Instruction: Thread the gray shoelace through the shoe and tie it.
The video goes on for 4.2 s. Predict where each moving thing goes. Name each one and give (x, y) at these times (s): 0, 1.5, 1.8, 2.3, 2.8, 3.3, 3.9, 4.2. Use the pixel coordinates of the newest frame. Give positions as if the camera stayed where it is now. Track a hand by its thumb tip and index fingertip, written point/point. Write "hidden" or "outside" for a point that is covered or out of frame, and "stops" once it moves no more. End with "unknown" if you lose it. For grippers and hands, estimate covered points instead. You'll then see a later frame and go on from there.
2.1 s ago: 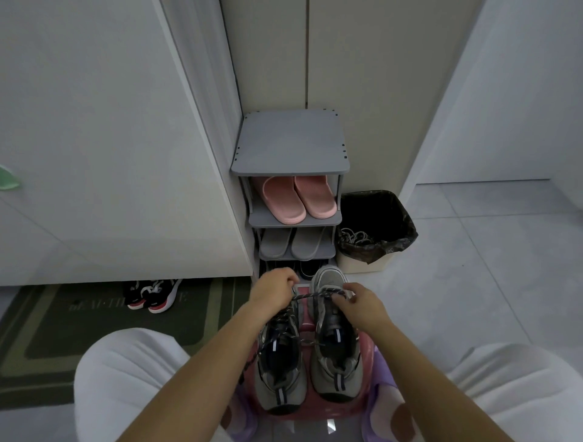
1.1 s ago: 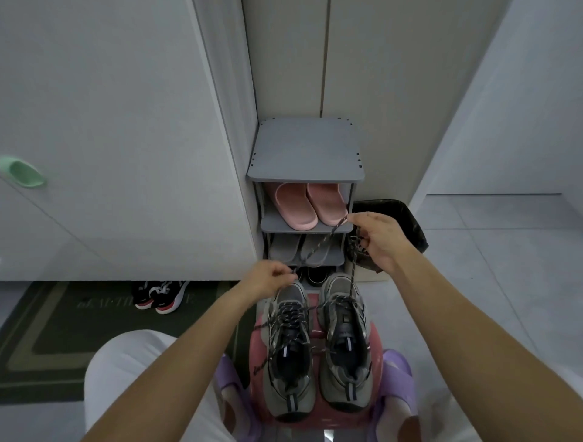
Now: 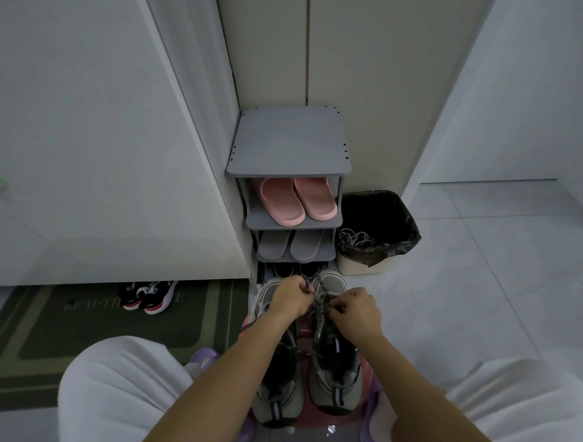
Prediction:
gray patterned shoelace: (321, 293) (339, 298) (356, 304) (321, 301) (334, 298) (368, 294) (363, 287) (351, 298)
left hand: (311, 291)/(311, 293) (316, 302)/(304, 281) (327, 296)/(312, 285) (330, 316)/(319, 293) (329, 315)/(314, 294) (327, 314)/(316, 299) (328, 312)/(317, 303) (329, 312)/(318, 304)
right hand: (330, 305)/(329, 302) (366, 296)/(360, 295) (406, 288)/(400, 289) (329, 303)/(330, 296) (350, 295)/(348, 299) (417, 285)/(413, 286) (391, 280)/(388, 283) (349, 295)/(350, 281)

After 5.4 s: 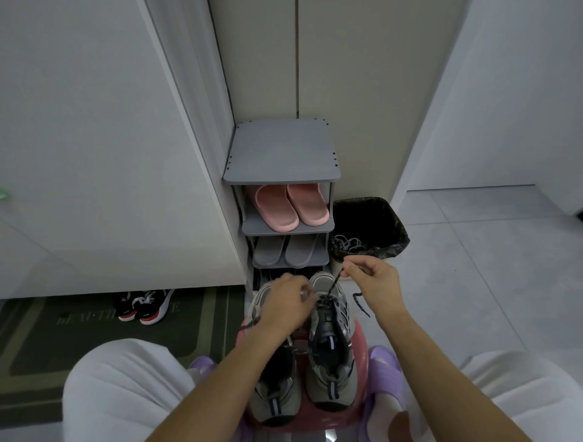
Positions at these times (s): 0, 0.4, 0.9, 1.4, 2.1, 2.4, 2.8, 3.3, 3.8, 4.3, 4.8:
gray patterned shoelace: (338, 278) (341, 276) (337, 301) (343, 305) (333, 300) (340, 301) (347, 302) (326, 298) (327, 294) (337, 293) (313, 304)
left hand: (315, 292)/(313, 287) (338, 292)/(337, 299) (336, 303)/(327, 311) (343, 310)/(335, 303) (332, 307)/(333, 302) (333, 305)/(333, 307) (327, 305)/(333, 308) (260, 310)/(260, 312) (286, 294)/(286, 286) (318, 301)/(320, 307) (252, 319)/(257, 329)
right hand: (346, 264)/(344, 259) (356, 264)/(350, 255) (338, 295)/(332, 295) (350, 305)/(345, 308) (344, 299)/(342, 301) (340, 307)/(344, 304) (344, 325)/(343, 328) (341, 328)/(337, 327) (334, 317)/(342, 325) (339, 318)/(342, 312) (338, 318)/(352, 297)

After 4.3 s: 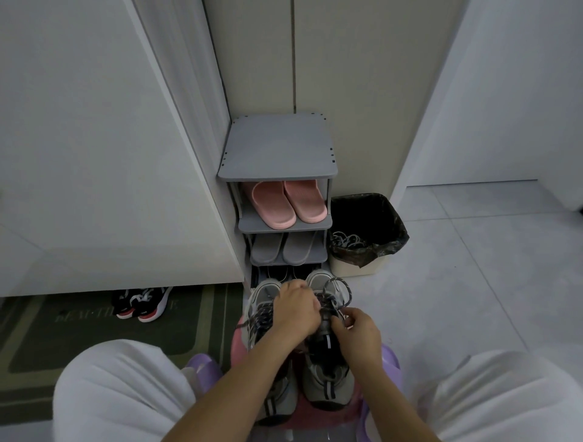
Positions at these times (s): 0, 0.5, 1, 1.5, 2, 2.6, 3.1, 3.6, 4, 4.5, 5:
gray patterned shoelace: (333, 292) (309, 302) (310, 302) (311, 291) (308, 245) (301, 274) (302, 277) (306, 288) (311, 288) (314, 290) (314, 295)
left hand: (315, 299)/(317, 305) (247, 318)/(252, 329) (252, 320)/(249, 332) (302, 288)/(300, 295) (298, 251)/(299, 256) (304, 285)/(300, 299) (302, 291)/(302, 291) (304, 299)/(303, 302) (305, 298)/(305, 302) (310, 299)/(309, 299) (315, 306)/(307, 298)
right hand: (336, 316)/(339, 311) (335, 316)/(349, 295) (327, 313)/(333, 294) (319, 292)/(318, 282) (314, 244)/(319, 250) (317, 283)/(317, 288) (320, 309)/(319, 311) (318, 302)/(317, 302) (318, 303)/(315, 299) (319, 306)/(314, 301) (324, 303)/(321, 305)

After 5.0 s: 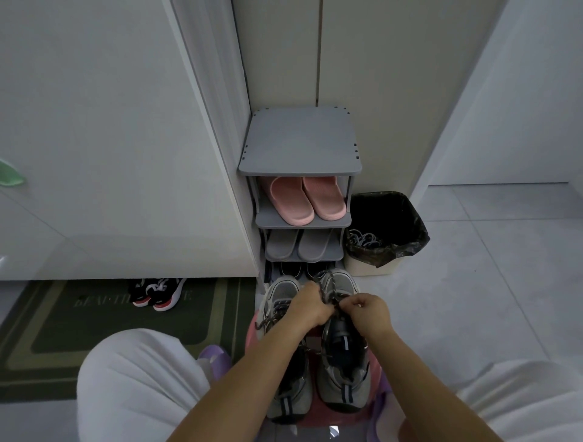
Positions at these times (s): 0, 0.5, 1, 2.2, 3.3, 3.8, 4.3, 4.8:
gray patterned shoelace: (332, 294) (356, 304) (331, 295) (364, 305) (359, 307) (358, 306) (350, 305) (358, 304)
left hand: (333, 306)/(324, 297) (331, 306)/(317, 284) (337, 319)/(323, 284) (316, 301)/(314, 300) (350, 306)/(347, 308) (347, 305)/(347, 305) (350, 314)/(350, 306) (346, 308)/(347, 314)
right hand: (343, 304)/(339, 306) (407, 291)/(402, 294) (337, 305)/(334, 302) (389, 300)/(395, 314) (370, 296)/(373, 283) (370, 309)/(363, 306) (358, 305)/(354, 305) (351, 323)/(359, 322)

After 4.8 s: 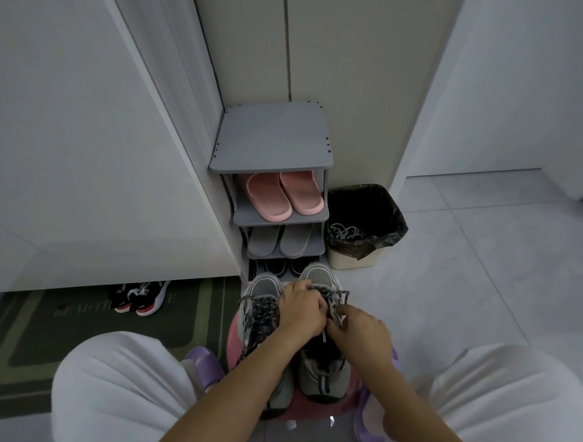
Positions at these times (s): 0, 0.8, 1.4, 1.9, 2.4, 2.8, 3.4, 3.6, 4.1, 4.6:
gray patterned shoelace: (335, 296) (313, 298) (330, 297) (319, 298) (308, 297) (293, 298) (293, 280) (310, 265) (298, 268) (299, 272)
left hand: (323, 301)/(325, 307) (254, 314)/(251, 324) (321, 298)/(322, 297) (309, 301)/(307, 304) (277, 314)/(275, 323) (267, 318)/(245, 338) (279, 278)/(278, 277) (275, 280)/(276, 277) (294, 277)/(292, 281) (305, 295)/(301, 298)
right hand: (328, 315)/(336, 314) (326, 319)/(353, 293) (326, 320)/(348, 290) (326, 320)/(348, 290) (328, 320)/(346, 293) (306, 291)/(305, 293) (301, 272)/(306, 279) (326, 259)/(327, 265) (299, 291)/(307, 298) (308, 296)/(311, 295)

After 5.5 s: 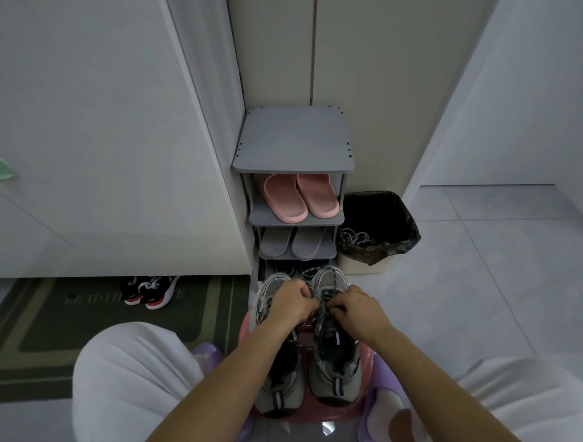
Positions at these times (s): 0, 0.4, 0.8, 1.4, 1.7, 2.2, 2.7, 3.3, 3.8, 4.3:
gray patterned shoelace: (322, 292) (327, 294) (335, 294) (334, 296) (322, 294) (353, 301) (362, 293) (359, 296) (345, 304) (347, 303)
left hand: (315, 303)/(311, 299) (329, 302)/(317, 307) (326, 306)/(315, 309) (331, 313)/(324, 297) (324, 311)/(321, 301) (326, 310)/(316, 290) (314, 320)/(312, 314) (347, 311)/(344, 318) (352, 305)/(341, 310) (344, 317)/(341, 308)
right hand: (328, 306)/(323, 301) (330, 310)/(326, 319) (355, 294)/(352, 297) (351, 300)/(356, 298) (331, 299)/(337, 298) (383, 296)/(385, 305) (381, 283)/(381, 293) (373, 280)/(371, 287) (346, 310)/(343, 308) (354, 304)/(348, 304)

